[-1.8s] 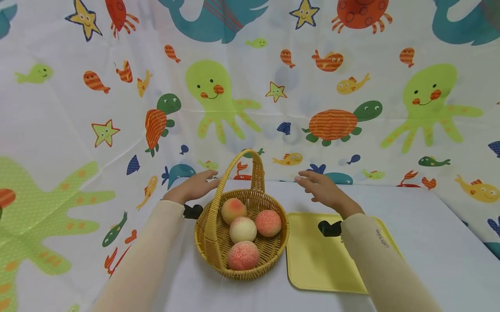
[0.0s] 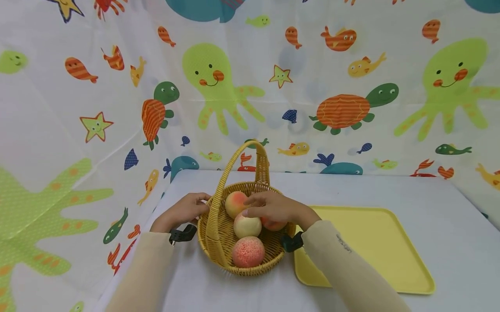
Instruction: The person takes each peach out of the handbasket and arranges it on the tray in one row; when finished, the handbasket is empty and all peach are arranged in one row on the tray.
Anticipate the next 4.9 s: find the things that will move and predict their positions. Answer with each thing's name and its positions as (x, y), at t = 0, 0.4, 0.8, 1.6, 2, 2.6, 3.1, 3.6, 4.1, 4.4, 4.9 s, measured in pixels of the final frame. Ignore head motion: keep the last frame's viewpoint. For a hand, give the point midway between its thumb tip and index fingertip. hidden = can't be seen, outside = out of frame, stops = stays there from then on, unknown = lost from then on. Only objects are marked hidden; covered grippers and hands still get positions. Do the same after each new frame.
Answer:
pale pink-topped peach: (248, 225) (247, 225) (247, 225) (245, 225) (245, 223) (253, 214) (264, 209) (279, 206) (287, 207) (291, 207) (298, 208)
right hand: (239, 210) (233, 218) (232, 222) (233, 229) (234, 224) (242, 212) (254, 205) (270, 202) (280, 202) (284, 202) (293, 202)

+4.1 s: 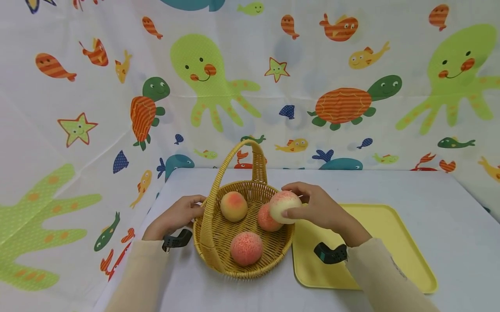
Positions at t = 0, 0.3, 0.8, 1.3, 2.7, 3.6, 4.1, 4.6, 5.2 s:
pale pink-topped peach: (285, 207) (290, 206) (298, 207) (307, 207) (307, 224) (307, 229) stops
right hand: (278, 203) (283, 202) (292, 202) (303, 202) (303, 221) (299, 228) stops

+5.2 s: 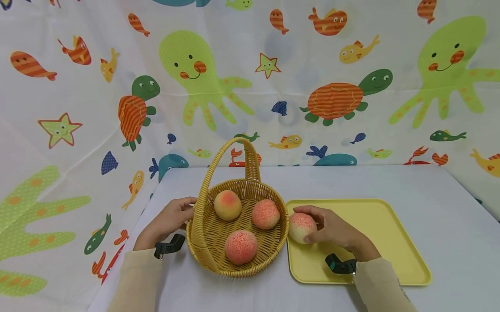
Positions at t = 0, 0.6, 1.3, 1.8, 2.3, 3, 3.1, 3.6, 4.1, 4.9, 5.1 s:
right hand: (295, 226) (294, 227) (293, 225) (293, 226) (293, 226) (292, 218) (293, 215) (294, 201) (261, 198) (228, 243) (226, 248)

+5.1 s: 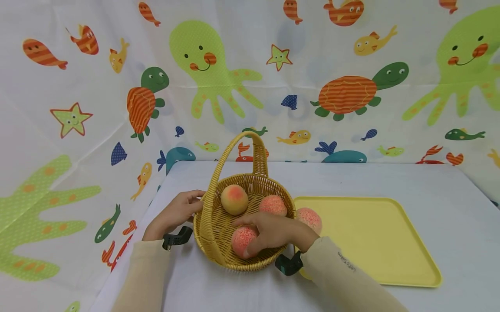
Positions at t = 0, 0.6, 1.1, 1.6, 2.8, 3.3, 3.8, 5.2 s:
speckled pink peach: (246, 242) (246, 241) (252, 231) (291, 205) (336, 207) (336, 212) (335, 216) (335, 217)
right hand: (233, 241) (234, 246) (239, 233) (277, 203) (326, 200) (327, 206) stops

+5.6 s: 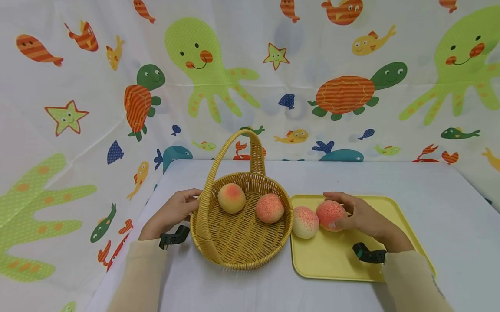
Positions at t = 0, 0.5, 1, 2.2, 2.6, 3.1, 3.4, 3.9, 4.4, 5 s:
right hand: (323, 209) (322, 213) (320, 212) (320, 212) (321, 213) (321, 214) (322, 211) (324, 204) (317, 187) (265, 185)

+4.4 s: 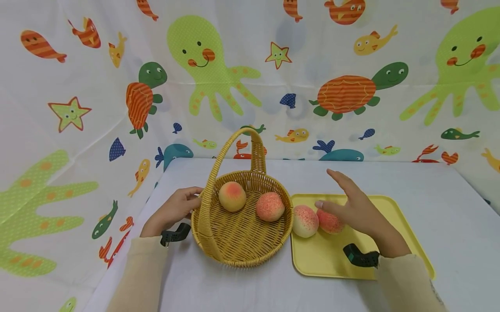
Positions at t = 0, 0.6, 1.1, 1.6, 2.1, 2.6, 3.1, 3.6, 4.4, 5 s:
speckled coral peach: (270, 206) (270, 206) (270, 206) (269, 207) (266, 217) (269, 204) (298, 193) (329, 195) (357, 200) (361, 207)
right hand: (318, 186) (266, 183) (247, 194) (248, 205) (253, 219) (257, 205) (288, 189) (320, 188) (353, 192) (357, 199)

